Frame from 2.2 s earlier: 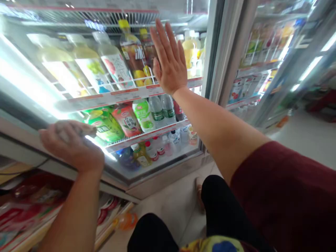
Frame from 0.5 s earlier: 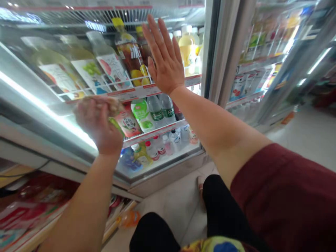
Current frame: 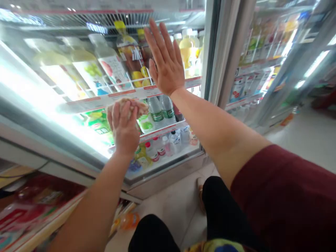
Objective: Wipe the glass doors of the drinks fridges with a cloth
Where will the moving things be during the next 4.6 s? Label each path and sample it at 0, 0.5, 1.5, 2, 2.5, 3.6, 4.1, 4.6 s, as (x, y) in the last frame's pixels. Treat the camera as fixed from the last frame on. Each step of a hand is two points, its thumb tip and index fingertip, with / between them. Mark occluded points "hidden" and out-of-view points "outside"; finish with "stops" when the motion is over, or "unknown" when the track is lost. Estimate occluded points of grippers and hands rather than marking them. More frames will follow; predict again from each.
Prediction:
crumpled beige cloth: (132, 109) (149, 108) (108, 99) (85, 108) (65, 113) (65, 118) (118, 131) (108, 128)
left hand: (131, 114)/(134, 104) (146, 113)/(152, 104) (113, 112)/(116, 99) (95, 120)/(93, 106) (79, 127)/(70, 110) (92, 132)/(58, 117) (122, 128)/(105, 112) (114, 126)/(98, 111)
right hand: (156, 60)/(143, 34) (155, 60)/(142, 34) (156, 60)/(144, 33) (155, 61)/(142, 35) (157, 60)/(144, 33) (155, 61)/(140, 36) (157, 61)/(141, 35) (156, 65)/(136, 37)

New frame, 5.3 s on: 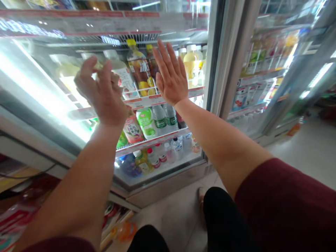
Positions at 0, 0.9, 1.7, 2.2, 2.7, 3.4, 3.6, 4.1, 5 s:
crumpled beige cloth: (108, 83) (149, 89) (100, 80) (80, 63) (97, 63) (141, 71) (162, 38) (193, 61) (206, 53)
left hand: (114, 79)/(108, 64) (81, 84)/(29, 40) (77, 87)/(36, 44) (80, 86)/(39, 46) (78, 84)/(36, 45) (77, 84)/(34, 43) (78, 83)/(32, 42) (78, 82)/(35, 44) (84, 82)/(33, 41)
right hand: (157, 74)/(148, 51) (152, 89)/(142, 71) (106, 97)/(107, 97) (115, 75)/(123, 89) (125, 84)/(127, 89) (156, 85)/(138, 78) (165, 68)/(150, 55) (187, 83)/(182, 64) (192, 67)/(195, 50)

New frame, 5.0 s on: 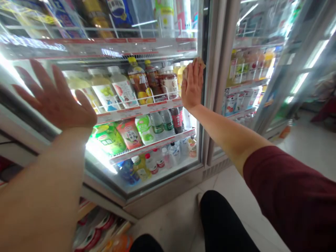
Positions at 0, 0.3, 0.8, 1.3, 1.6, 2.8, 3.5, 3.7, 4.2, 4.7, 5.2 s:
crumpled beige cloth: (196, 69) (202, 90) (168, 87) (133, 109) (154, 78) (179, 66) (149, 65) (163, 76) (127, 109) (109, 68) (172, 71)
left hand: (93, 95)/(53, 64) (86, 95)/(54, 65) (84, 95)/(54, 64) (84, 95)/(53, 65) (86, 97)/(54, 64) (94, 97)/(55, 66) (86, 96)/(52, 66) (88, 97)/(54, 66) (89, 94)/(56, 66) (89, 94)/(55, 66) (86, 96)/(55, 66)
right hand: (184, 80)/(187, 66) (191, 93)/(197, 84) (167, 102)/(158, 91) (148, 120)/(130, 117) (153, 103)/(143, 86) (171, 82)/(170, 63) (155, 88)/(140, 73) (164, 95)/(154, 78) (143, 123)/(124, 121) (126, 95)/(112, 94) (170, 90)/(163, 71)

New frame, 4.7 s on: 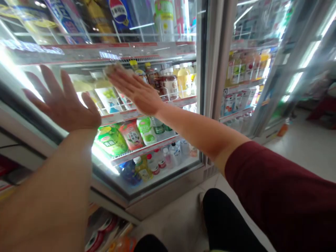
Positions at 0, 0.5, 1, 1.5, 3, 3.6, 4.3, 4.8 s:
crumpled beige cloth: (114, 71) (173, 73) (187, 98) (197, 65) (147, 34) (95, 67) (172, 36) (202, 108)
left hand: (94, 97)/(62, 71) (92, 98)/(62, 70) (92, 99)/(62, 71) (93, 98)/(62, 71) (89, 102)/(64, 71) (90, 98)/(65, 72) (93, 101)/(65, 72) (94, 101)/(65, 73)
right hand: (130, 97)/(116, 97) (171, 91)/(164, 74) (184, 112)/(180, 100) (187, 77)/(186, 60) (150, 61)/(132, 41) (110, 96)/(102, 104) (166, 53)/(164, 31) (193, 115)/(199, 105)

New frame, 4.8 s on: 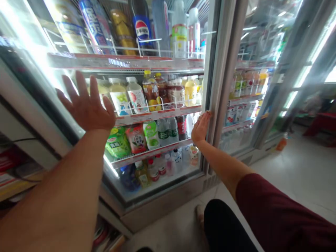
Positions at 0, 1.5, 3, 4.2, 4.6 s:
crumpled beige cloth: (207, 116) (179, 103) (145, 132) (167, 122) (137, 115)
right hand: (198, 122)/(203, 113) (175, 117)/(173, 103) (154, 141)/(141, 140) (168, 133)/(159, 124) (145, 129)/(132, 121)

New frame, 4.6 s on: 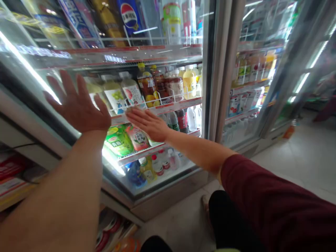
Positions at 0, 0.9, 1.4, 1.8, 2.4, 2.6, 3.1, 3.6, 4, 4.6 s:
crumpled beige cloth: (133, 112) (153, 129) (204, 123) (185, 101) (144, 112) (139, 149) (144, 130) (158, 114) (116, 151) (188, 122)
right hand: (143, 126)/(129, 119) (162, 137)/(149, 135) (200, 132)/(198, 121) (182, 116)/(179, 102) (150, 127)/(135, 116) (146, 157)/(133, 157) (150, 141)/(137, 137) (159, 129)/(149, 119) (126, 159)/(116, 160) (188, 130)/(181, 123)

